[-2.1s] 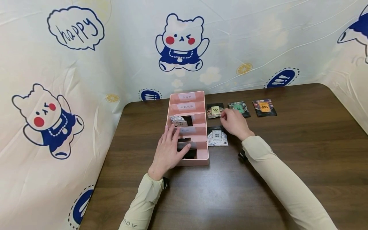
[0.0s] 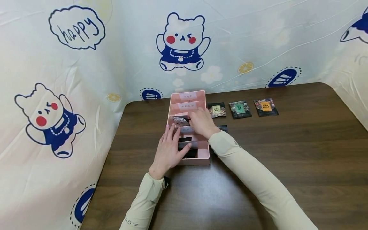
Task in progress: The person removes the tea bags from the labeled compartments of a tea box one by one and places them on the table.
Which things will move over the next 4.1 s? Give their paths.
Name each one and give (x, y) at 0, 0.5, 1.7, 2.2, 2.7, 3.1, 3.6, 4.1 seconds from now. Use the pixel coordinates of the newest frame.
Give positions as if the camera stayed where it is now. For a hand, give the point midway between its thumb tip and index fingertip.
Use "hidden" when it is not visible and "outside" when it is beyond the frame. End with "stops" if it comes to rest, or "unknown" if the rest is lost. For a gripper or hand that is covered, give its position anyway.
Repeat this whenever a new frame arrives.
white and black tea bag: (182, 121) (185, 119) (192, 111) (202, 107) (221, 106) (240, 114) (247, 122) (251, 130)
right hand: (185, 120) (189, 119) (197, 113) (208, 112) (228, 113) (245, 121) (252, 128) (256, 136)

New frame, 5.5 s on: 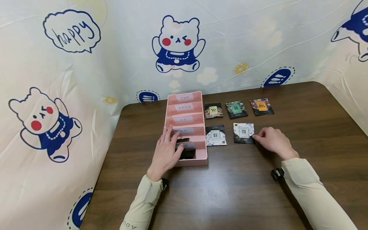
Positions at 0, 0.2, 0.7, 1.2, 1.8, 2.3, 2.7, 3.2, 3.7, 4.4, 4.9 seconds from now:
tea bag with pale yellow label: (183, 140) (183, 140) (183, 140) (183, 140) (180, 140) (180, 141) (182, 140) (184, 137) (190, 133) (194, 124) (207, 122)
right hand: (252, 139) (246, 135) (202, 136) (180, 141) (181, 144) (181, 144) (184, 142) (187, 137) (191, 132) (197, 120) (209, 114)

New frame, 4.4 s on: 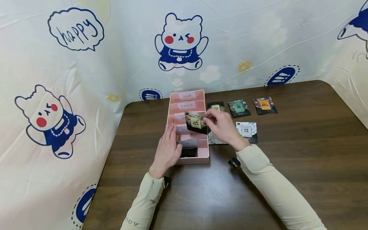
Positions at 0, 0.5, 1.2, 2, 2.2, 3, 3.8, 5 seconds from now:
tea bag with pale yellow label: (196, 123) (209, 120) (237, 119) (268, 121) (273, 122) (277, 130) stops
right hand: (199, 119) (212, 113) (239, 110) (270, 110) (275, 112) (279, 119) (280, 122) (259, 116)

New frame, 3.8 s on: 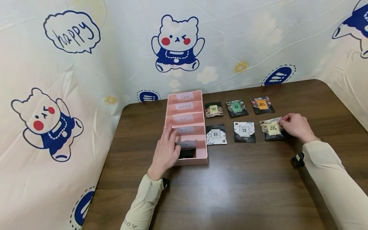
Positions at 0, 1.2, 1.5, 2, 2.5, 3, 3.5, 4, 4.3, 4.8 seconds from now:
tea bag with orange label: hidden hidden hidden hidden hidden hidden hidden (183, 141) (186, 138) (192, 130)
right hand: (277, 121) (256, 116) (224, 123) (190, 137) (182, 143) (183, 143) (183, 143) (183, 143) (186, 139) (191, 129)

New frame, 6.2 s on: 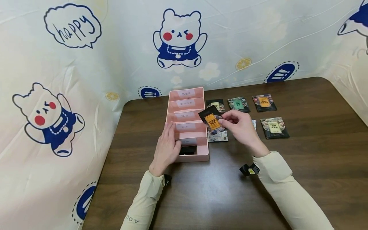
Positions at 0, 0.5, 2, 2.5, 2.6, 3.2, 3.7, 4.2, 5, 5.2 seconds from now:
tea bag with orange label: (212, 120) (221, 127) (226, 154) (222, 157) (221, 158) (219, 159) (214, 165) stops
right hand: (215, 120) (225, 126) (228, 150) (226, 154) (225, 154) (226, 156) (219, 149) (193, 146) (184, 150) (184, 148)

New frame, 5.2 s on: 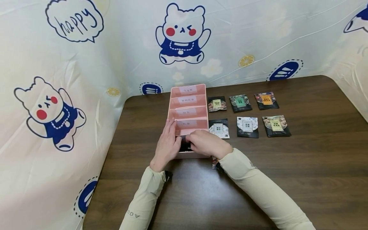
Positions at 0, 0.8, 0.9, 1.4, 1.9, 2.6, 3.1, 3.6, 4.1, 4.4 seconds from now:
red and black tea bag: (185, 141) (186, 140) (187, 139) (191, 139) (194, 133) (208, 123) (223, 126) (242, 131) (253, 139) (254, 144)
right hand: (185, 145) (188, 140) (190, 140) (196, 137) (198, 132) (215, 124) (231, 127) (249, 135) (259, 144) (259, 150)

